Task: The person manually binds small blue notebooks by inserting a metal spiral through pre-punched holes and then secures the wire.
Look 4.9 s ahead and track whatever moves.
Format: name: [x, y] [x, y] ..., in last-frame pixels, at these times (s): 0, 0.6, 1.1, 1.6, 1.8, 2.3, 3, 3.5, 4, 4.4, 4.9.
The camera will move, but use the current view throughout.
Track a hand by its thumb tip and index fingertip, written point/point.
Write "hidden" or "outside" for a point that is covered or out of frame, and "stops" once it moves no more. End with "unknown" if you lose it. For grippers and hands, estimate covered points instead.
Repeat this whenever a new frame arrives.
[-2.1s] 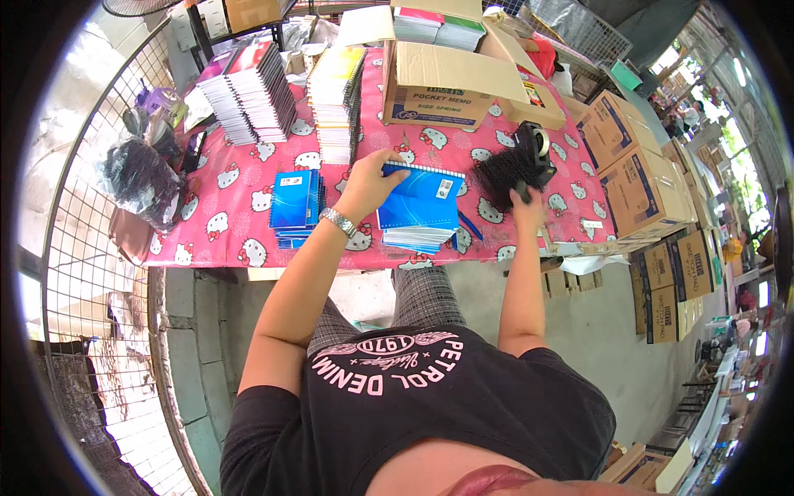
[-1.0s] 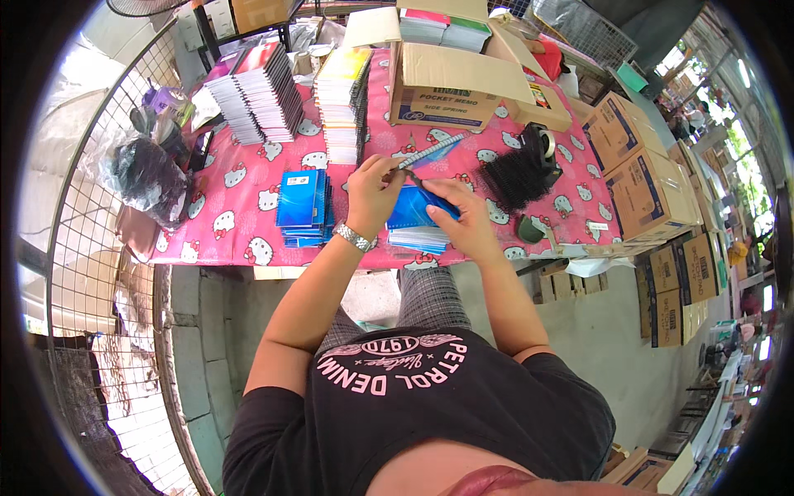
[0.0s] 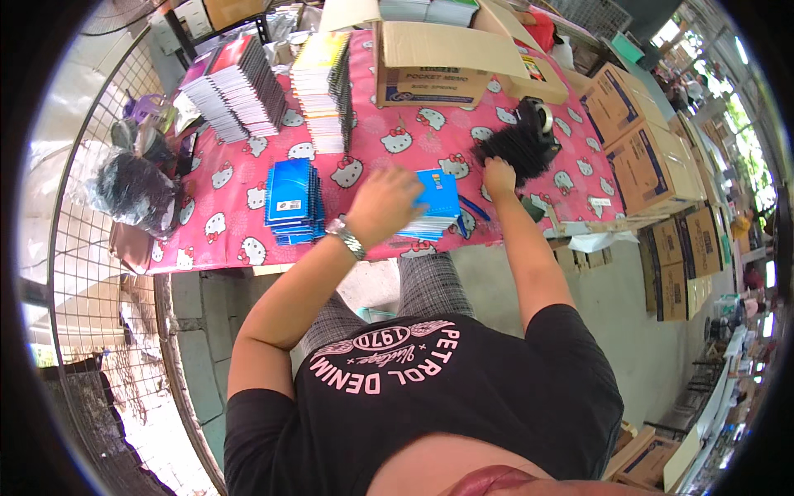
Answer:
blue-handled pliers: [468, 211] [468, 211] [468, 211] [468, 211] [468, 211] [468, 211] [468, 211] [468, 211] [468, 211] [468, 211] [431, 203]
dark green rubber block: [533, 208] [533, 208] [533, 208] [533, 208] [533, 208] [521, 199] [463, 176] [445, 172] [475, 147] [537, 211] [537, 211]
small blue notebook: [434, 192] [421, 190] [423, 194] [419, 191] [416, 192] [415, 191] [426, 198] [420, 197] [420, 193] [421, 171] [421, 171]
black wire spiral: hidden hidden [470, 187] [465, 184] [459, 184] [422, 177] [434, 186] [424, 184] [422, 176] [419, 154] [420, 159]
left hand: [414, 205]/[418, 190] [426, 183]/[431, 173] [435, 185]/[435, 177] [445, 193]/[447, 180] [441, 197]/[440, 183] [438, 199]/[433, 188] [430, 197]/[416, 172] [423, 191]/[410, 166] [410, 176]/[398, 158] [397, 165]/[395, 161] [399, 172]/[398, 162]
right hand: [486, 171]/[489, 164] [452, 201]/[445, 181] [468, 180]/[457, 167] [464, 197]/[461, 172] [461, 191]/[458, 170] [508, 201]/[527, 198] [482, 186]/[444, 167] [463, 181]/[438, 162] [473, 161]/[474, 145] [485, 209]/[508, 194] [434, 213]/[447, 171]

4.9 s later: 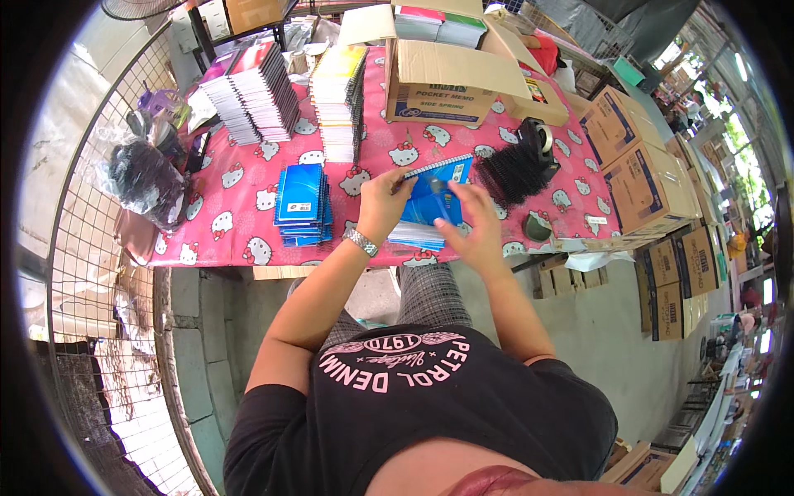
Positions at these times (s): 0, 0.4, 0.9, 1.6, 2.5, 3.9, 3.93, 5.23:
blue-handled pliers: [444, 205] [435, 215] [463, 232] [469, 222] stops
dark green rubber block: [537, 227] [537, 227] [537, 227] [537, 227] [537, 227] [512, 179] [509, 176] [454, 171]
small blue notebook: [435, 177] [435, 173] [297, 187] stops
small blue notebook: [419, 212] [419, 212] [419, 212] [429, 200] [436, 198] [422, 198] [426, 198] [434, 202]
black wire spiral: [437, 165] [435, 162] [319, 191] stops
black wire spiral: hidden hidden hidden [497, 169] [467, 193] [421, 189] [425, 190] [439, 188]
left hand: [411, 182]/[411, 172] [406, 186]/[407, 172] [277, 205]/[268, 197] [430, 232]/[437, 223] [452, 197]/[447, 188] [439, 208]/[427, 189] [443, 209]/[431, 189] [432, 197]/[421, 176]
right hand: [442, 221]/[457, 182] [446, 214]/[427, 206] [465, 216]/[473, 201] [498, 177]/[497, 161] [470, 203]/[466, 185] [516, 179]/[514, 169] [517, 180]/[510, 168] [462, 181]/[443, 169]

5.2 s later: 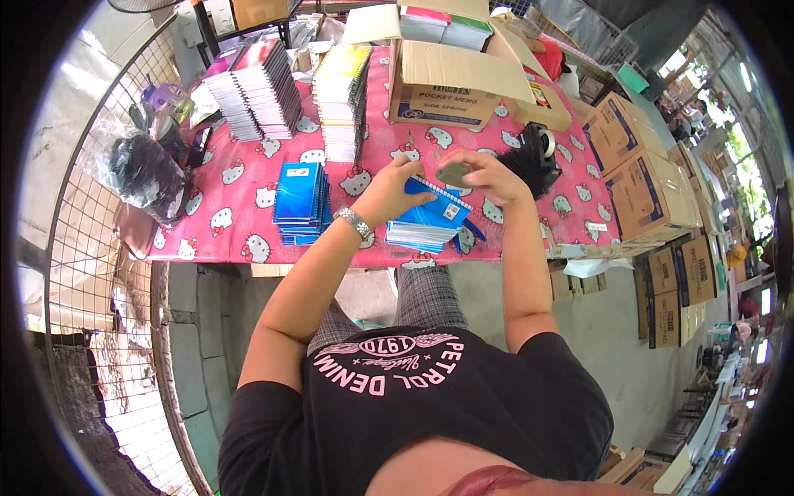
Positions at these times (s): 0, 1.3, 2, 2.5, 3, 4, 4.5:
blue-handled pliers: [469, 231] [444, 206] [476, 209] [469, 225] stops
dark green rubber block: [454, 174] [534, 227] stops
small blue notebook: [433, 205] [434, 190] [316, 171] [305, 188] stops
black wire spiral: [439, 190] [439, 173] hidden hidden [320, 189] stops
black wire spiral: hidden hidden hidden hidden [483, 199] [461, 194] [433, 189]
left hand: [432, 199]/[421, 178] [412, 186]/[412, 178] [329, 141]/[329, 139] [345, 170]/[344, 149] [424, 217]/[433, 209] [450, 198]/[447, 187] [451, 206]/[452, 194]
right hand: [462, 183]/[443, 170] [442, 221]/[457, 184] [474, 214]/[479, 197] [491, 193]/[497, 186] [474, 201]/[470, 186] [468, 200]/[463, 187] [485, 198]/[492, 180]

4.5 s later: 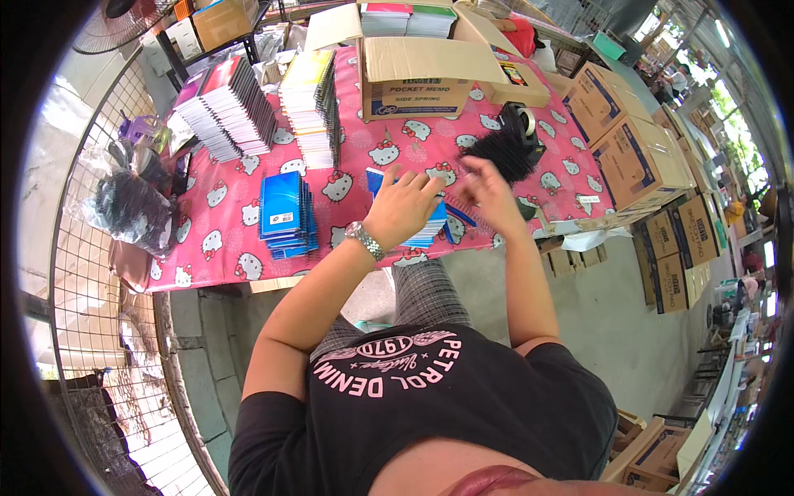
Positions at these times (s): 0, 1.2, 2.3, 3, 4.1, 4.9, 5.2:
blue-handled pliers: [453, 218] [453, 218] [453, 218] [408, 205] [456, 222] stops
dark green rubber block: [526, 210] [460, 185] [525, 214] stops
small blue notebook: [409, 198] [419, 203] [418, 178] [421, 176] [279, 195] stops
black wire spiral: [416, 185] [427, 192] [418, 163] [421, 164] [301, 196] stops
black wire spiral: hidden hidden hidden hidden hidden [476, 169] [463, 194]
left hand: [436, 200]/[436, 187] [431, 208]/[420, 183] [400, 172]/[393, 168] [396, 182]/[394, 176] [265, 211]/[256, 207] [411, 228]/[420, 214] [407, 212]/[412, 206]
right hand: [471, 186]/[477, 168] [476, 193]/[449, 170] [481, 211]/[507, 195] [410, 225]/[417, 188] [458, 210]/[464, 197] [479, 180]/[477, 159] [453, 198]/[451, 185]

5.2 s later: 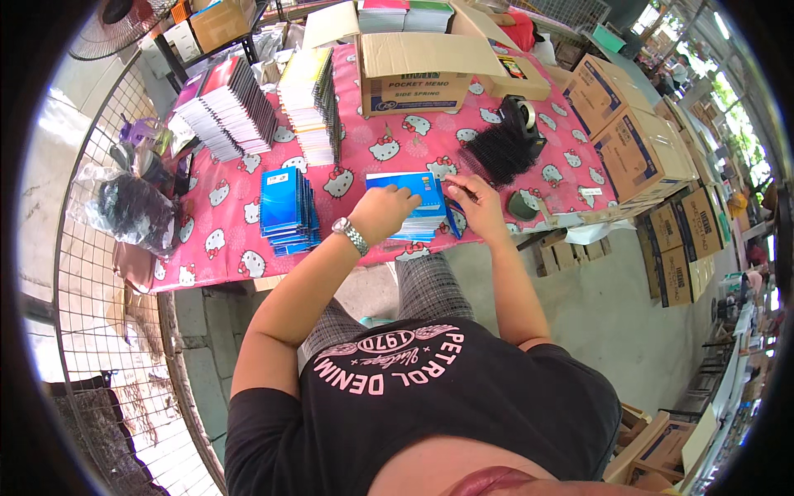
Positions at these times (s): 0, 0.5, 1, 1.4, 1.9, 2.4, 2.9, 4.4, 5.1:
blue-handled pliers: [452, 213] [452, 213] [452, 213] [452, 213] [452, 213] [452, 213] [452, 213] [452, 213] [412, 186]
dark green rubber block: [522, 206] [522, 206] [522, 206] [522, 206] [522, 206] [514, 189] [443, 179] [520, 203] [520, 203]
small blue notebook: [404, 192] [413, 189] [409, 191] [408, 192] [411, 194] [398, 188] [418, 194] [413, 176] [403, 142]
black wire spiral: [462, 187] [458, 178] [445, 190] [440, 183] [436, 192] [401, 184] [424, 185] [417, 161] [406, 139]
left hand: [406, 207]/[411, 200] [417, 180]/[409, 172] [423, 193]/[409, 183] [430, 190]/[422, 181] [435, 200]/[434, 186] [432, 200]/[416, 184] [432, 203]/[415, 179] [388, 171]/[388, 163] [379, 164]/[382, 148]
right hand: [452, 192]/[449, 178] [452, 184]/[451, 168] [446, 195]/[448, 183] [453, 193]/[445, 179] [450, 197]/[450, 175] [502, 193]/[515, 185] [459, 192]/[434, 175] [471, 209]/[490, 190] [408, 203]/[411, 167]

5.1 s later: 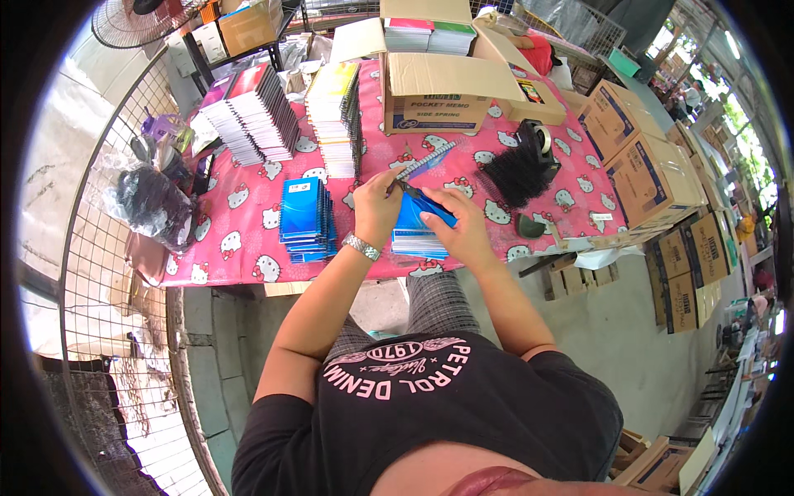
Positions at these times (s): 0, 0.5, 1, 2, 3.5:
blue-handled pliers: [429, 205] [440, 200] [469, 234] stops
dark green rubber block: [530, 226] [530, 226] [530, 226] [530, 226] [519, 203]
small blue notebook: [423, 162] [393, 160] [304, 203] stops
small blue notebook: [412, 216] [412, 216] [412, 216] [438, 212] [428, 211]
black wire spiral: [424, 159] [395, 155] [366, 174] [321, 205] [321, 205]
black wire spiral: hidden hidden hidden [491, 198] [427, 202]
left hand: [397, 182]/[401, 166] [363, 176]/[368, 161] [314, 187]/[313, 173] [425, 208]/[428, 196] [449, 218]/[446, 206]
right hand: [423, 221]/[428, 187] [437, 207]/[437, 188] [491, 198]/[500, 192] [485, 204]/[473, 199] [508, 202]/[521, 195]

